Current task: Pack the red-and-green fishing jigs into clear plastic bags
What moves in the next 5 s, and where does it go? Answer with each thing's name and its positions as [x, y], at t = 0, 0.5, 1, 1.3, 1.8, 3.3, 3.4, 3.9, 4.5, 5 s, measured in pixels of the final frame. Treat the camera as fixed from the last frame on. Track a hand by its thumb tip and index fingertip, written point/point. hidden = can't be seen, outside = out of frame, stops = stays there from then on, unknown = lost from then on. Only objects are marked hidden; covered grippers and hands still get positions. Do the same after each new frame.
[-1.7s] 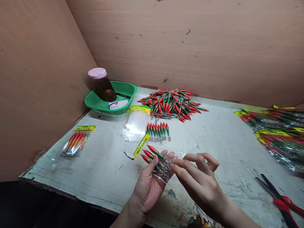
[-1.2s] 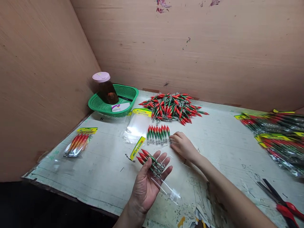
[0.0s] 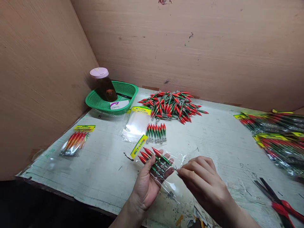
clear plastic bag with yellow header: [154, 165] [153, 164] [149, 163] [148, 162] [153, 162] [178, 164] [183, 166] [182, 163] [181, 162] [181, 157]
red-and-green fishing jig: [153, 158] [152, 159] [149, 158] [147, 158] [152, 157] hidden hidden hidden hidden hidden
red-and-green fishing jig: [162, 158] [155, 155] [151, 154] [150, 154] [155, 154] [183, 159] [188, 160] [188, 160] [186, 159] hidden
red-and-green fishing jig: [165, 131] [165, 131] [168, 132] [181, 139] [169, 159] [187, 161] [192, 162] [191, 161] [190, 160] hidden
left hand: [155, 155]/[160, 152] [154, 158]/[156, 151] [149, 157]/[155, 151] [149, 156]/[154, 150] [155, 157]/[160, 152] [184, 167]/[186, 166] [188, 165]/[188, 165] [184, 181]/[173, 168] [178, 181]/[169, 168] [186, 180]/[198, 168]
right hand: [187, 174]/[179, 176] [181, 147]/[181, 146] [170, 142]/[168, 138] [191, 153]/[191, 149] [186, 174]/[178, 169] [196, 185]/[194, 191] [196, 185]/[196, 193] [178, 191]/[176, 193] [250, 190]/[247, 194] [192, 182]/[191, 180]

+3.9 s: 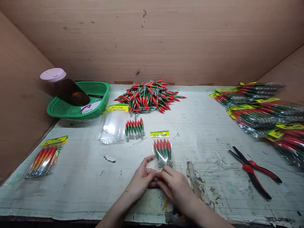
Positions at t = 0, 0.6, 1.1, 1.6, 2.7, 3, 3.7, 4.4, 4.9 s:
clear plastic bag with yellow header: [162, 152] [162, 152] [161, 147] [161, 146] [160, 147] [160, 147] [162, 150] stops
left hand: [162, 170]/[156, 159] [159, 171]/[153, 160] [167, 168]/[176, 154] [166, 167]/[176, 155] [163, 165]/[169, 152] [163, 165]/[171, 151] [156, 172]/[159, 174] [158, 175]/[160, 178] [152, 169]/[156, 174]
right hand: [161, 180]/[159, 182] [222, 161]/[221, 165] [173, 168]/[172, 166] [174, 165]/[174, 167] [171, 164]/[169, 163] [170, 163]/[168, 163] [181, 173]/[174, 173] [180, 175]/[175, 176] [180, 168]/[176, 171]

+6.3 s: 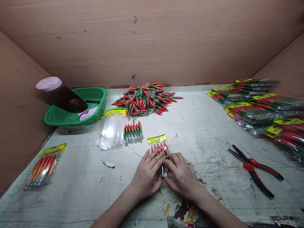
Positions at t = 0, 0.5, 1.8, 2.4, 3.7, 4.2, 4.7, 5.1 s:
clear plastic bag with yellow header: [159, 151] [159, 152] [161, 156] [160, 157] [266, 110] [243, 111] [243, 111] hidden
clear plastic bag with yellow header: [112, 129] [112, 129] [112, 129] [112, 129] [112, 129] [113, 128] [103, 134] [96, 133]
left hand: [157, 176]/[167, 158] [156, 173]/[166, 156] [152, 175]/[155, 180] [153, 168]/[154, 174] unknown
right hand: [169, 173]/[162, 163] [166, 171]/[162, 163] [178, 171]/[175, 176] [174, 164]/[174, 173] [244, 110]/[248, 107] [189, 133]/[188, 127] [145, 138]/[138, 136] [149, 139]/[143, 138]

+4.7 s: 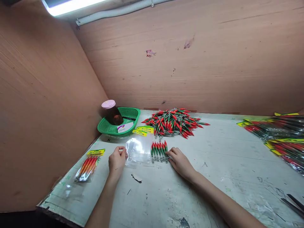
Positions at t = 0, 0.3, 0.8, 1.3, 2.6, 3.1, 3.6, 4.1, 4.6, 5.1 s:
clear plastic bag with yellow header: [136, 146] [133, 144] [145, 155] [149, 159] [159, 179] [153, 182] [151, 185] [145, 190] [139, 181] [135, 181]
red-and-green fishing jig: [166, 149] [174, 148] [165, 187] [167, 184] [162, 181] [155, 180] [154, 191] [152, 193] [142, 183] [138, 182]
red-and-green fishing jig: [163, 150] [163, 150] [163, 150] [163, 150] [163, 150] [163, 150] [163, 150] [163, 150] [163, 150] [173, 152]
left hand: [125, 149]/[126, 150] [122, 152]/[122, 153] [154, 162]/[150, 159] [151, 167]/[150, 169] [154, 180]/[164, 170] [161, 185]/[174, 176] [147, 181]/[155, 172] [152, 187]/[161, 178] [137, 174]/[141, 166] [134, 173]/[139, 166]
right hand: [171, 158]/[166, 156] [177, 160]/[172, 158] [176, 208]/[169, 203] [180, 201]/[171, 188] [182, 192]/[172, 180] [181, 190]/[173, 183] [175, 193]/[169, 191] [161, 227]/[152, 185] [171, 159]/[169, 157] [180, 163]/[179, 161]

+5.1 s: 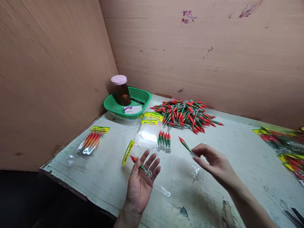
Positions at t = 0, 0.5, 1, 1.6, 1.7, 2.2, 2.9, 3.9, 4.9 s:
clear plastic bag with yellow header: [143, 167] [155, 171] [156, 170] [153, 170] [152, 171] [149, 170] [152, 171] [159, 174] [159, 174]
red-and-green fishing jig: [142, 167] [154, 170] [156, 173] [150, 176] [150, 178] [149, 175] [150, 173] [157, 179] [157, 179]
red-and-green fishing jig: [186, 145] [166, 169] [160, 166] [154, 170] [154, 172] [151, 171] [152, 170] [160, 173] [160, 173]
red-and-green fishing jig: [169, 141] [169, 141] [169, 141] [169, 141] [169, 141] [169, 141] [192, 202] [170, 172] [167, 171]
left hand: [141, 158]/[148, 152] [153, 161]/[162, 157] [160, 170]/[167, 160] [153, 166]/[166, 156] [153, 164]/[164, 155] [145, 164]/[150, 157] [148, 162]/[154, 154] [154, 164]/[162, 161] [155, 165]/[163, 160]
right hand: [195, 159]/[194, 156] [185, 188]/[176, 185] [185, 179]/[178, 178] [177, 183]/[167, 183] [182, 183]/[175, 182] [177, 156]/[174, 153] outside/[228, 223] [202, 202]/[185, 194] [187, 194]/[185, 185]

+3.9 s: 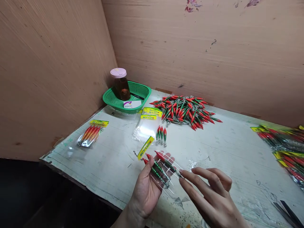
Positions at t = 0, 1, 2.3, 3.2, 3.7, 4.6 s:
clear plastic bag with yellow header: [157, 167] [157, 166] [157, 167] [158, 169] [139, 164] [156, 164]
red-and-green fishing jig: [154, 171] [154, 171] [155, 173] [156, 176] [138, 169] [153, 172]
red-and-green fishing jig: [157, 166] [157, 165] [158, 167] [159, 171] [140, 165] [156, 167]
red-and-green fishing jig: [167, 164] [164, 164] [164, 164] [161, 167] [141, 161] [158, 163]
red-and-green fishing jig: [165, 135] [165, 135] [165, 135] [165, 135] [166, 134] [166, 159]
left hand: [152, 157]/[160, 154] [153, 158]/[161, 154] [156, 160]/[161, 156] [155, 161]/[162, 157] [138, 158]/[140, 152] [156, 158]/[159, 154]
right hand: [196, 192]/[181, 185] [183, 185]/[181, 177] [184, 182]/[182, 170] [187, 183]/[182, 170] [167, 145]/[164, 145] [186, 175]/[178, 170]

